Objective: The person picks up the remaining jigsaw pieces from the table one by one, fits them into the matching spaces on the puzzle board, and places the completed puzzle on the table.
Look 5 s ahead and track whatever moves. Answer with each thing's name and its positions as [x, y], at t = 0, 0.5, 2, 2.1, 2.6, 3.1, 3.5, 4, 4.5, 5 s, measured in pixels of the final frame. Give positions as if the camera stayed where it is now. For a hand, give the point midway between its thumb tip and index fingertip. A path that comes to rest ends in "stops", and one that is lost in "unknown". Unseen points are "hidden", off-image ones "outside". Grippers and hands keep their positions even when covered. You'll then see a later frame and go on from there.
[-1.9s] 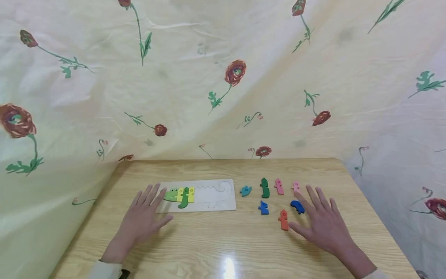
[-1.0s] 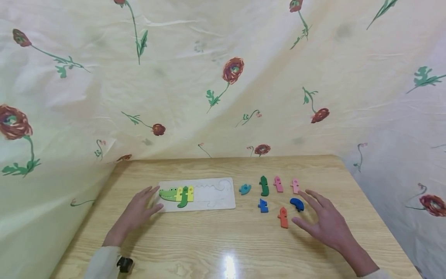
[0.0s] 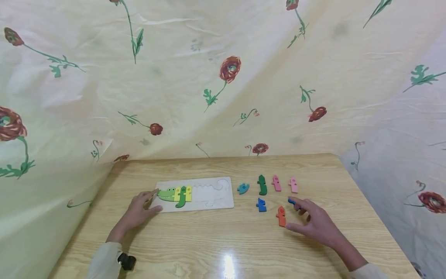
orange puzzle piece: [282, 216] [282, 216] [281, 216] [281, 216] [282, 216] [281, 208] [275, 201] [265, 192] [250, 184] [234, 177]
right hand: [294, 211] [291, 213] [288, 217] [288, 217] [288, 217] [287, 209] [282, 201] [272, 193] [257, 184] [241, 178]

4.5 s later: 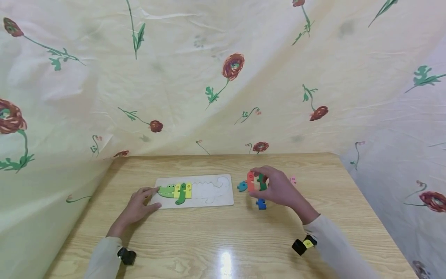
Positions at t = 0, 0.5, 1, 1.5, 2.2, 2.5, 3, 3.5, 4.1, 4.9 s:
orange puzzle piece: [251, 182] [235, 175] [223, 176] [212, 179] [200, 183] [198, 185] [196, 187] stops
right hand: [258, 183] [241, 176] [229, 176] [217, 180] [206, 184] [204, 186] [202, 188] stops

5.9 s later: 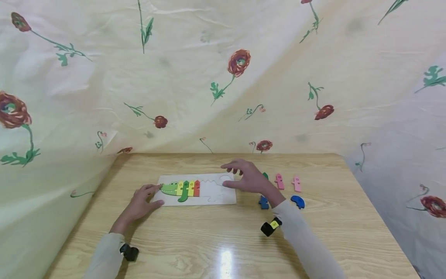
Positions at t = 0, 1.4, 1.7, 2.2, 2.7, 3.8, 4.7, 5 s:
light pink puzzle piece: [297, 184] [297, 184] [297, 184] [297, 184] [297, 184] [299, 179] [293, 169] [285, 165]
right hand: [229, 176] [305, 174] [307, 177] [307, 180] [305, 182] [305, 179] [299, 170] [291, 167]

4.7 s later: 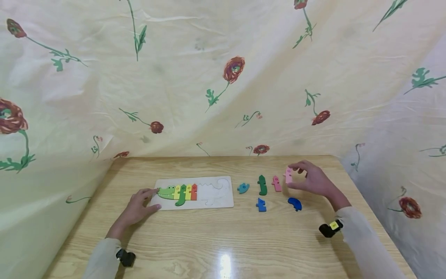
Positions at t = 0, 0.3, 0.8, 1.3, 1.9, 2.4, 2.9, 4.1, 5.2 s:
light pink puzzle piece: [289, 175] [281, 172] [263, 172] [245, 175] [225, 181] [212, 186] [205, 190] [200, 195] [200, 195]
right hand: [295, 176] [287, 173] [269, 174] [251, 176] [230, 183] [217, 187] [210, 191] [206, 195] [207, 194]

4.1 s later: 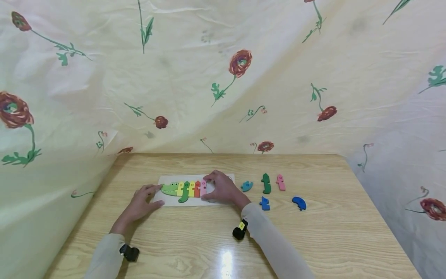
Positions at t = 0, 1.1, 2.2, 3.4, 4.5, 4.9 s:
right hand: [209, 189] [210, 188] [258, 165] [289, 175] [287, 183] [288, 184]

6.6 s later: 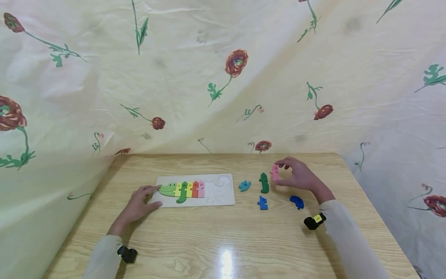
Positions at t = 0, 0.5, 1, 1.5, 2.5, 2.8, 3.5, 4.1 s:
darker pink puzzle piece: [275, 172] [263, 169] [249, 169] [233, 173] [212, 184] [209, 185] [207, 187] [206, 188]
right hand: [282, 174] [270, 170] [255, 171] [239, 174] [217, 186] [215, 187] stops

